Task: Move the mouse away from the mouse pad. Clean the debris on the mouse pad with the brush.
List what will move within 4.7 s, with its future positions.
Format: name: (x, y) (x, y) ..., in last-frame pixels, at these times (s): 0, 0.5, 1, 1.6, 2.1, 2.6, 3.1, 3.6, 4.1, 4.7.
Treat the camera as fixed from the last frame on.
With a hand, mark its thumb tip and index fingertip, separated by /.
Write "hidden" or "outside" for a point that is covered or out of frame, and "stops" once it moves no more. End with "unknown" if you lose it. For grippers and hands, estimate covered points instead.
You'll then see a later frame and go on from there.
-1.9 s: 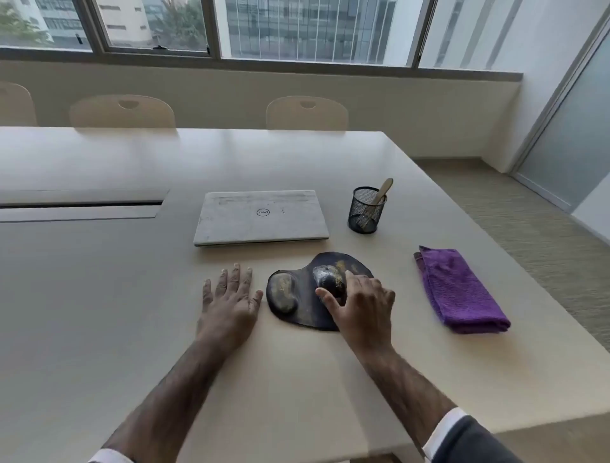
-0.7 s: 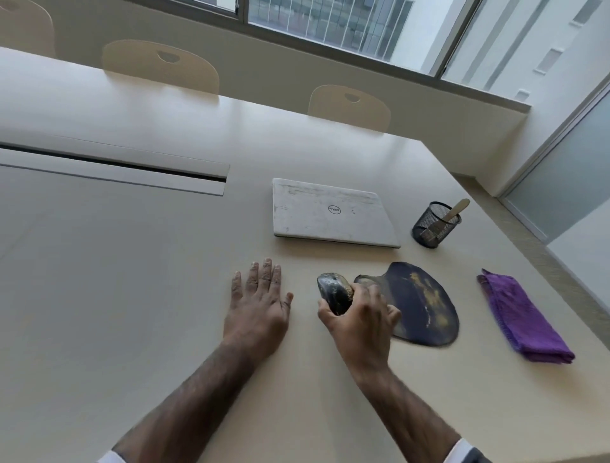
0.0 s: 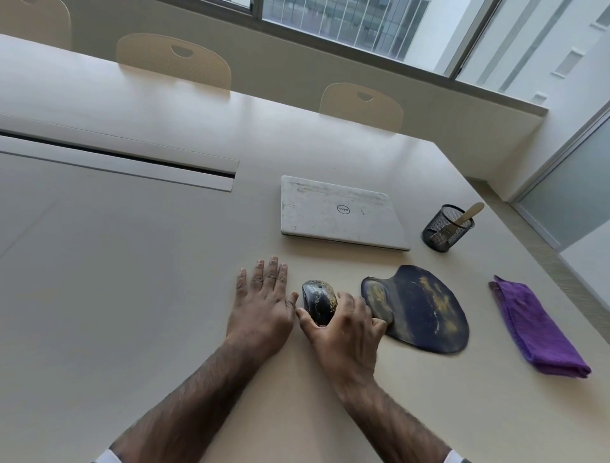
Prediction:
small wooden-handled brush: (457, 224) (457, 224) (457, 224) (457, 224) (457, 224) (457, 224) (457, 224) (470, 212) (481, 222) (447, 272)
left hand: (291, 288)/(280, 258) (315, 286)/(295, 256) (422, 298)/(381, 271) (420, 301)/(381, 270) (429, 326)/(389, 286) (441, 345)/(390, 291) (430, 347)/(382, 300) (433, 346)/(384, 300) (430, 344)/(388, 301) (451, 336)/(409, 291)
right hand: (299, 310)/(337, 303) (398, 329)/(413, 310) (467, 308)/(459, 295) (466, 305)/(455, 289) (478, 324)/(466, 303) (481, 246)/(483, 242) (463, 209)/(478, 214) (482, 199)/(481, 203) (499, 208)/(496, 210) (452, 277)/(449, 280)

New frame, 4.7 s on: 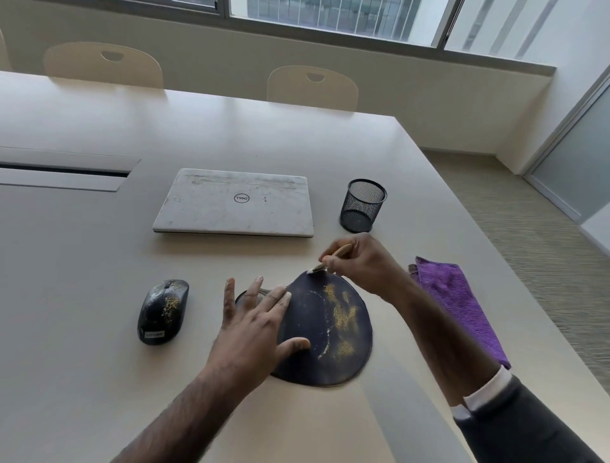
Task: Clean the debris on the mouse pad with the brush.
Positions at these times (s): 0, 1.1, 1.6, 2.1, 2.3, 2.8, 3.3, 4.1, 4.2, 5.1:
small wooden-handled brush: (332, 258) (343, 292) (359, 292) (357, 274) (356, 271) (347, 276) (339, 290) (316, 299) (318, 313) (340, 327)
left hand: (310, 334)/(286, 283) (308, 333)/(286, 283) (307, 333)/(287, 282) (308, 333)/(287, 283) (308, 334)/(288, 282) (308, 334)/(288, 283) (310, 335)/(287, 282) (320, 362)/(287, 283) stops
right hand: (327, 263)/(324, 266) (335, 279)/(342, 289) (350, 280)/(357, 290) (354, 270)/(361, 282) (352, 265)/(360, 277) (340, 268)/(350, 279) (332, 281)/(343, 294) (308, 294)/(319, 305) (308, 302)/(320, 314) (331, 322)/(345, 337)

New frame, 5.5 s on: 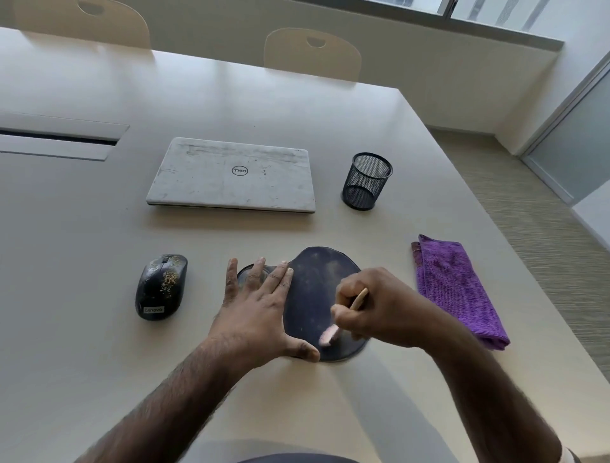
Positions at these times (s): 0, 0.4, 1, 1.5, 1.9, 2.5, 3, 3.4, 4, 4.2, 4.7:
small wooden-handled brush: (345, 318) (373, 278) (362, 269) (352, 263) (344, 258) (347, 250) (363, 260) (348, 256) (368, 293) (374, 274) (365, 294)
right hand: (336, 302)/(356, 316) (367, 262)/(373, 279) (353, 257)/(362, 273) (339, 251)/(353, 266) (333, 247)/(341, 262) (337, 238)/(347, 257) (351, 251)/(358, 271) (336, 250)/(347, 267) (355, 274)/(367, 296) (364, 260)/(373, 282) (357, 278)/(365, 300)

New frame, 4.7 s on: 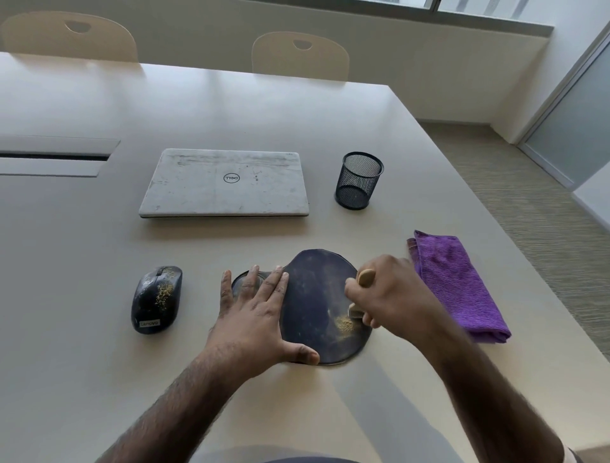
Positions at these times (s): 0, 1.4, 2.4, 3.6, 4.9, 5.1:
small wooden-handled brush: (360, 295) (363, 288) (349, 317) (374, 340) (384, 311) (380, 332)
right hand: (351, 279)/(360, 301) (353, 272)/(361, 291) (338, 313)/(347, 326) (358, 331)/(372, 347) (371, 302)/(382, 321) (366, 313)/(378, 333)

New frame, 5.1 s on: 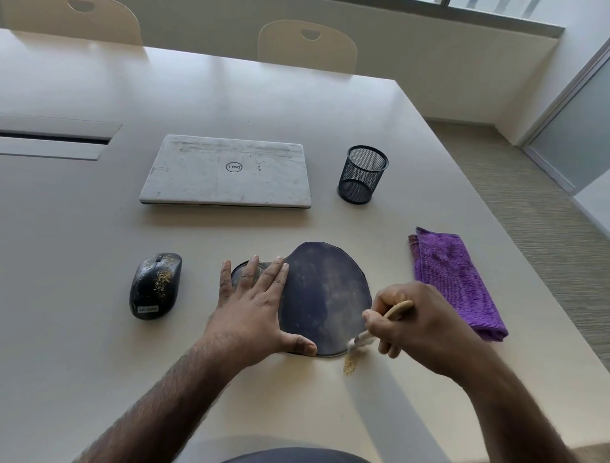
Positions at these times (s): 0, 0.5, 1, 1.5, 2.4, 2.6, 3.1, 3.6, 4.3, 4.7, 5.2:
small wooden-handled brush: (379, 326) (367, 277) (346, 258) (353, 256) (338, 278) (350, 260) (358, 263) (353, 273) (357, 308) (366, 289) (352, 295)
right hand: (366, 307)/(378, 326) (349, 270)/(360, 286) (335, 250)/(345, 259) (343, 252)/(352, 262) (331, 280)/(341, 289) (338, 254)/(350, 265) (343, 257)/(355, 270) (337, 272)/(349, 283) (339, 309)/(354, 321) (353, 271)/(361, 290) (346, 292)/(344, 304)

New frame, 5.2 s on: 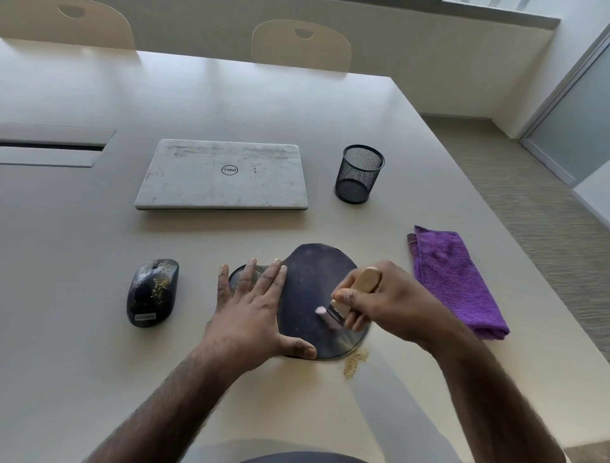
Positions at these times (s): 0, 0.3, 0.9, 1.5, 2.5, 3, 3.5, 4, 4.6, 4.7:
small wooden-handled brush: (350, 297) (364, 284) (369, 312) (355, 262) (359, 309) (355, 319) (365, 330) (366, 338) (362, 346) (358, 349)
right hand: (344, 294)/(342, 307) (357, 284)/(352, 290) (366, 318)/(357, 320) (346, 266)/(348, 271) (346, 314)/(351, 321) (346, 329)/(350, 337) (350, 337)/(356, 347) (355, 342)/(363, 352) (347, 353)/(354, 359) (346, 355)/(349, 362)

